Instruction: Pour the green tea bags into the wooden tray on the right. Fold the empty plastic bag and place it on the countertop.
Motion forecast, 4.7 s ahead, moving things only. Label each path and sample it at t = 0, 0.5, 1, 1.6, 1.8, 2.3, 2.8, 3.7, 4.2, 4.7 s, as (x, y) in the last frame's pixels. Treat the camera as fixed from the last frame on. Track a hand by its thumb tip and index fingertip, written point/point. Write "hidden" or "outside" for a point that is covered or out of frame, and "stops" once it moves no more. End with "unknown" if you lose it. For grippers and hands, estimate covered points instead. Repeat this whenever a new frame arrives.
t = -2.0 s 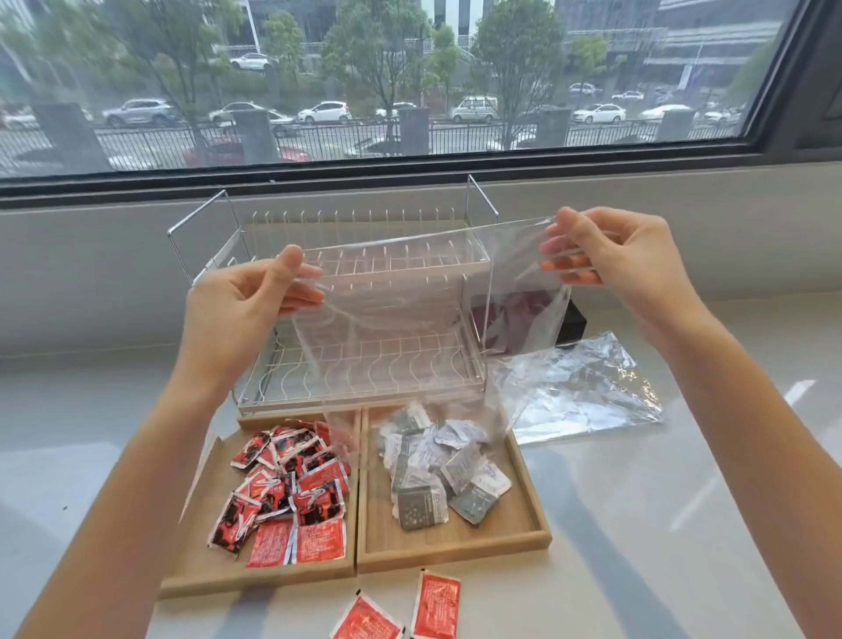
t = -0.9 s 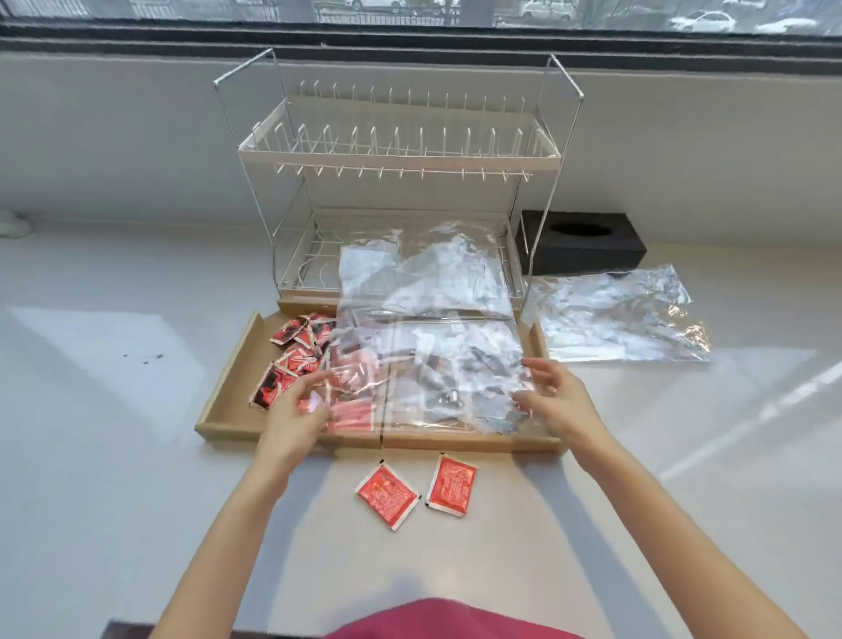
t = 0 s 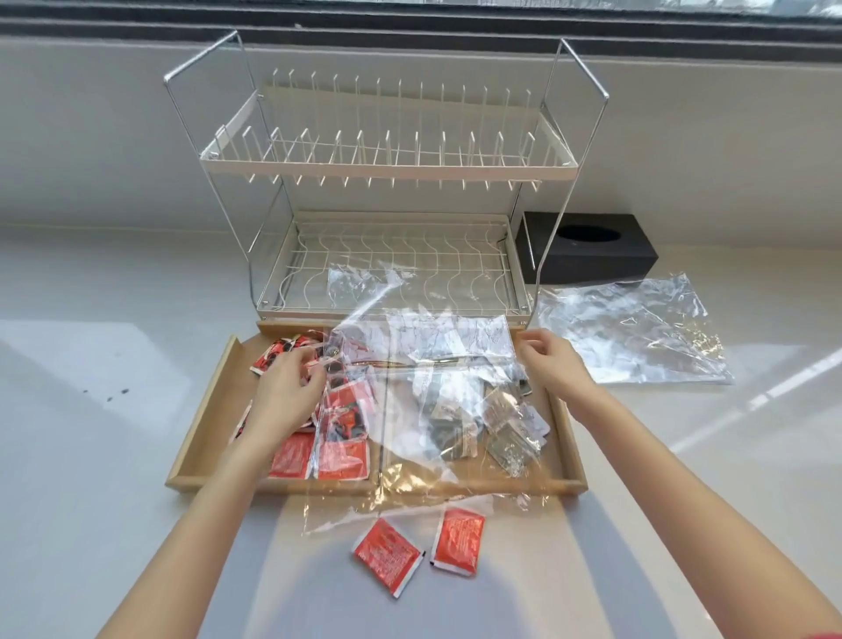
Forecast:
clear plastic bag: (421, 382) (423, 372) (424, 365) (473, 372) (514, 382) (637, 390) (722, 398) (772, 465) (730, 337) (684, 274)
left hand: (322, 360)/(314, 342) (337, 318)/(327, 311) (324, 318)/(346, 327) (352, 343)/(374, 348) (427, 409)/(426, 385) (558, 405)/(576, 385) (753, 464)/(671, 381) (750, 415)/(707, 373) (648, 311)/(720, 296) (620, 354)/(610, 333)
right hand: (520, 343)/(517, 332) (502, 322)/(507, 310) (540, 303)/(526, 314) (605, 312)/(596, 317) (650, 313)/(643, 318) (803, 335)/(781, 319) (841, 364)/(840, 362) outside outside (804, 329)/(796, 329)

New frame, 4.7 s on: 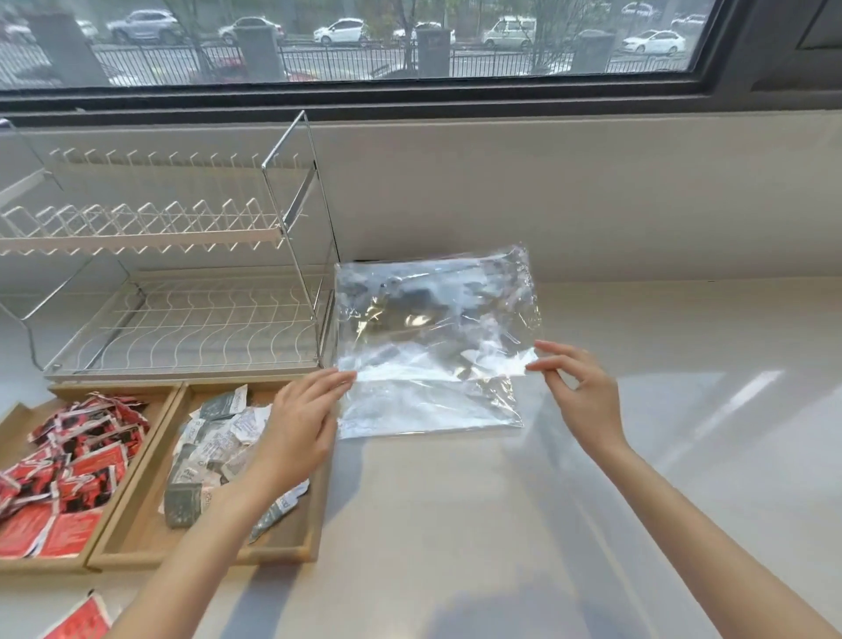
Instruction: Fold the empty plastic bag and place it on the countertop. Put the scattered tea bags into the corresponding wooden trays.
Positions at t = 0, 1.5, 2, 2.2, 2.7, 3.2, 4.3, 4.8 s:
clear plastic bag: (437, 320) (425, 371) stops
red tea bag: outside outside outside outside (93, 626) (33, 610) hidden hidden
red tea bag: (79, 622) (79, 622) (79, 622) outside (135, 626) (86, 625) (65, 527) (63, 525)
left hand: (331, 410)/(351, 386) (259, 528)/(263, 456) (101, 622)/(116, 568) outside/(93, 600) (74, 637)/(101, 582) (3, 612)/(37, 591) (38, 518)/(59, 468) (33, 513)/(49, 455)
right hand: (540, 372)/(521, 374) (349, 488)/(355, 430) (166, 628)/(190, 571) outside/(151, 589) outside/(148, 582) (97, 602)/(97, 584) (55, 532)/(73, 465) (58, 533)/(77, 467)

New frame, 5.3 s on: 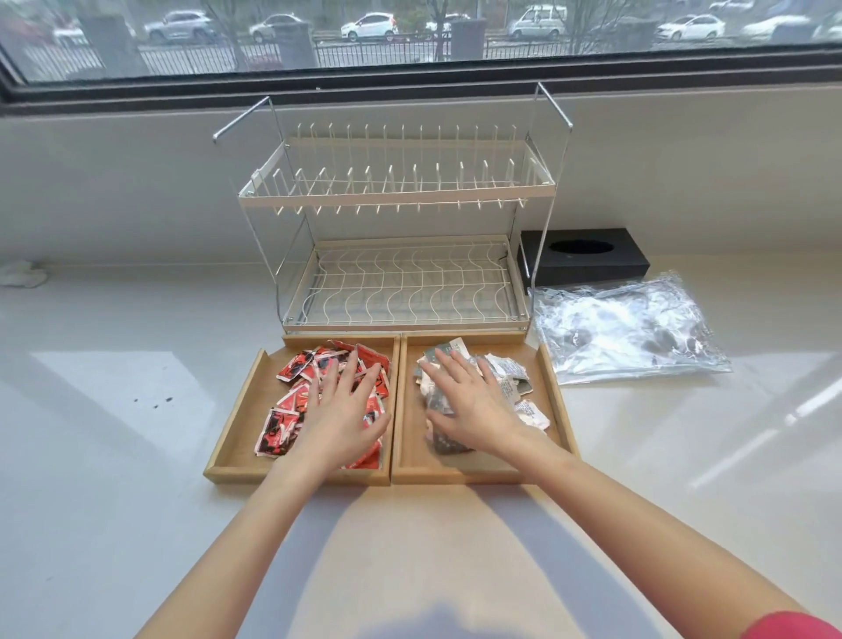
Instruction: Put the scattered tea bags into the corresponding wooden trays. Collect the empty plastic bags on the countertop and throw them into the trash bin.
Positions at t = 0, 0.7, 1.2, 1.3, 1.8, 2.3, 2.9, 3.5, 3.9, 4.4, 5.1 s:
clear plastic bag: (626, 329) (626, 329) (626, 329) (626, 329) (612, 325) (634, 323) (659, 369) (674, 387) (681, 410) (635, 426) outside
clear plastic bag: (626, 333) (626, 333) (626, 333) (626, 333) (612, 328) (634, 327) (658, 372) (674, 390) (681, 413) (636, 428) outside
left hand: (388, 403)/(377, 352) (564, 390)/(549, 340) (617, 377)/(610, 336) (613, 376)/(613, 336) (605, 373)/(610, 361) (624, 377)/(619, 361) (649, 395)/(659, 403) (650, 391)/(673, 376) (643, 392)/(659, 378) (616, 401)/(555, 393) outside
right hand: (426, 403)/(418, 352) (612, 399)/(605, 349) (687, 386)/(656, 341) (689, 382)/(654, 340) (673, 402)/(650, 382) (686, 374)/(653, 356) (691, 426)/(658, 403) (730, 372)/(741, 339) (732, 407)/(715, 386) (696, 415)/(674, 390) (500, 607)/(484, 586)

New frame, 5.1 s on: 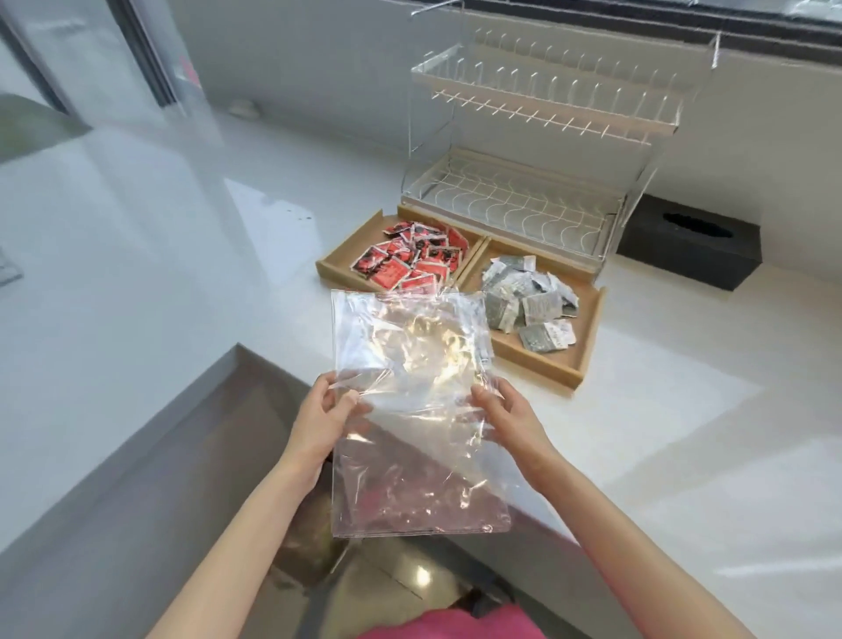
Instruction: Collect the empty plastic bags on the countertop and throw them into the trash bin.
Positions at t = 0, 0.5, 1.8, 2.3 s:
clear plastic bag: (416, 411) (264, 523) (307, 559) (314, 540)
clear plastic bag: (416, 414) (264, 526) (308, 561) (315, 541)
left hand: (346, 395)/(353, 380) (199, 508)/(205, 488) (267, 569)/(265, 556) (285, 555)/(285, 551)
right hand: (466, 393)/(462, 387) (321, 484)/(334, 469) (348, 531)/(357, 512) (347, 515)/(360, 501)

